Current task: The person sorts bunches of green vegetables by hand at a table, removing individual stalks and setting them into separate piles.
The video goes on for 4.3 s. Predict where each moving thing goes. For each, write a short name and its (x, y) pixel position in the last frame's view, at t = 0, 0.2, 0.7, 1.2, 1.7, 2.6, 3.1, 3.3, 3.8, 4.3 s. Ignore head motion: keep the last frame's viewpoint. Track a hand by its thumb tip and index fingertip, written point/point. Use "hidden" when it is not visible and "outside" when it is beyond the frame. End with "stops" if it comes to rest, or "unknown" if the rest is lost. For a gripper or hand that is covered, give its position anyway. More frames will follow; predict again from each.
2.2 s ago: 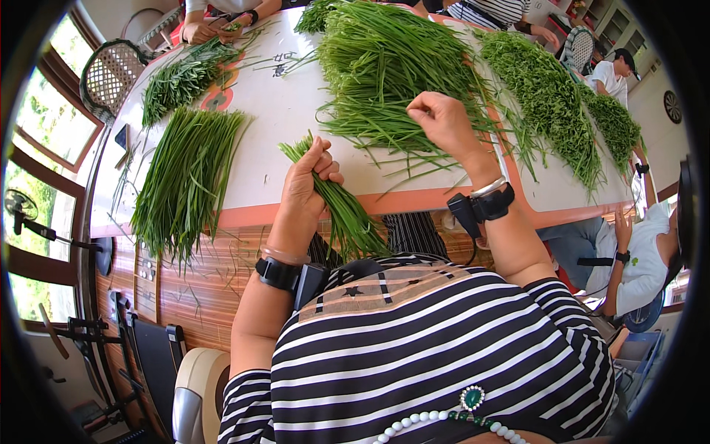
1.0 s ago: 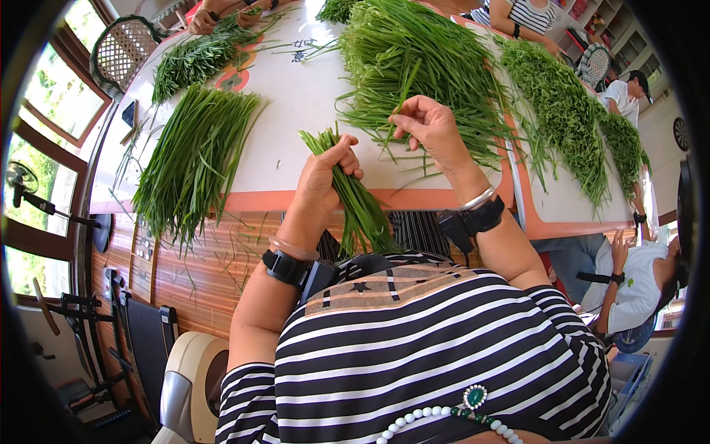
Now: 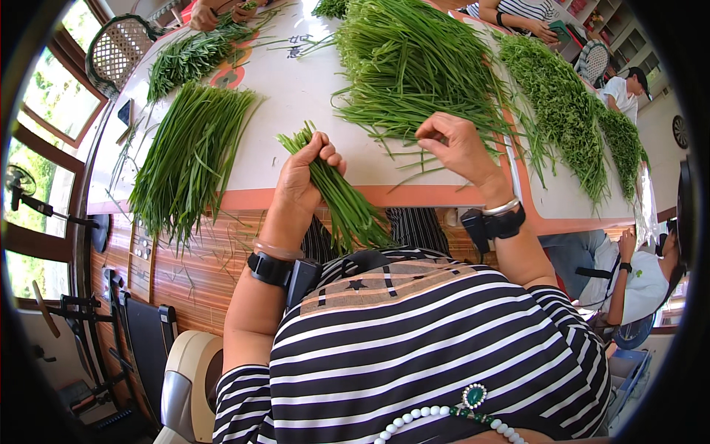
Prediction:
left hand: (312, 131)/(321, 140) (311, 133)/(317, 143) (312, 139)/(317, 147) (317, 138)/(323, 145) (321, 131)/(329, 140) (303, 128)/(313, 135) (334, 138)/(339, 147) (345, 139)/(349, 147) (343, 143)/(346, 149) (379, 152)/(378, 160)
right hand: (423, 142)/(423, 135) (457, 176)/(455, 167) (421, 172)/(415, 160) (434, 147)/(432, 140) (417, 114)/(418, 113) (413, 129)/(414, 121) (412, 134)/(414, 131) (415, 105)/(411, 103) (457, 141)/(456, 134) (474, 158)/(474, 153)

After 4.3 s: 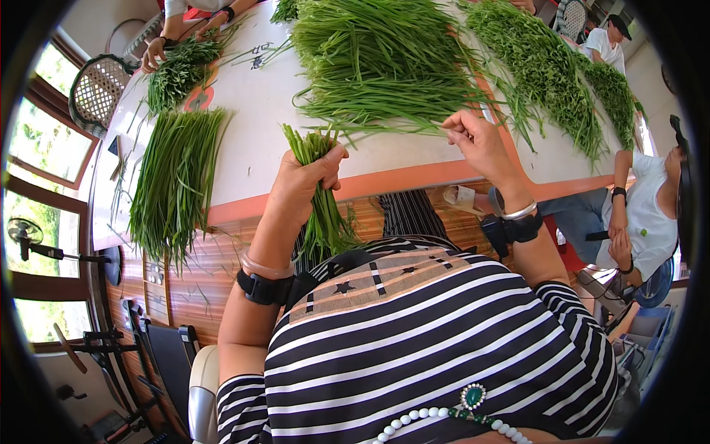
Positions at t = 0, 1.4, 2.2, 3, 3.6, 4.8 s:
left hand: (340, 146)/(342, 153) (209, 110)/(219, 99) (287, 126)/(301, 120) (286, 125)/(296, 133) (300, 127)/(308, 133) (226, 138)/(239, 141)
right hand: (447, 134)/(448, 128) (367, 128)/(364, 118) (341, 112)/(346, 108) (331, 115)/(333, 106) (359, 115)/(361, 112) (362, 120)/(362, 117)

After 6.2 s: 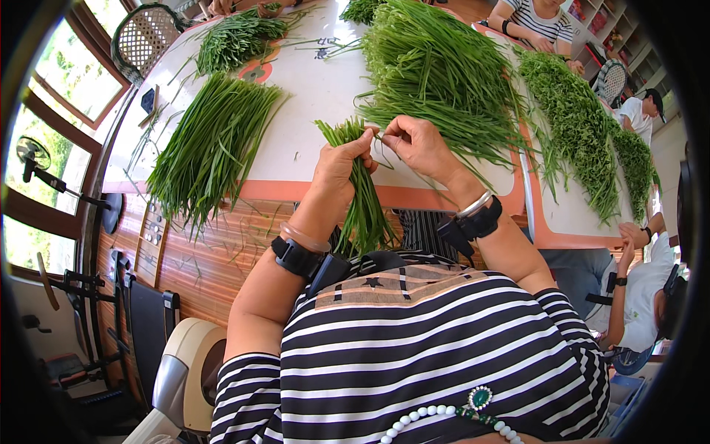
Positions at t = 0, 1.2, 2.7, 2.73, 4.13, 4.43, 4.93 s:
left hand: (370, 131)/(372, 135) (362, 134)/(359, 144) (366, 131)/(369, 137) (362, 131)/(366, 137) (337, 146)/(339, 152) (343, 147)/(345, 151) (380, 115)/(380, 120)
right hand: (383, 137)/(388, 136) (416, 130)/(418, 128) (387, 148)/(388, 137) (388, 151)/(389, 139) (401, 127)/(400, 125) (402, 119)/(403, 118) (392, 121)/(395, 118)

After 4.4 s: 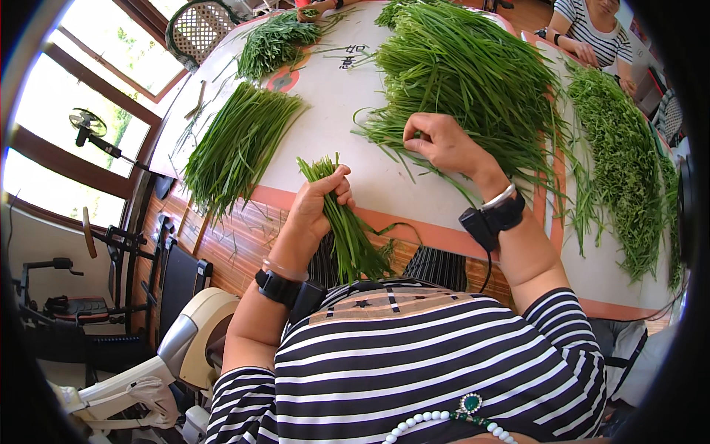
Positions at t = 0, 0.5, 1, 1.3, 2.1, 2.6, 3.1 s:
left hand: (341, 166)/(345, 170) (381, 137)/(383, 142) (239, 137)/(246, 135) (333, 140)/(340, 145) (375, 136)/(374, 140) (323, 145)/(337, 142) (314, 153)/(322, 153)
right hand: (410, 141)/(412, 140) (391, 145)/(395, 141) (413, 129)/(419, 132) (405, 138)/(410, 131) (400, 140)/(403, 137) (397, 148)/(396, 132) (383, 153)/(387, 148)

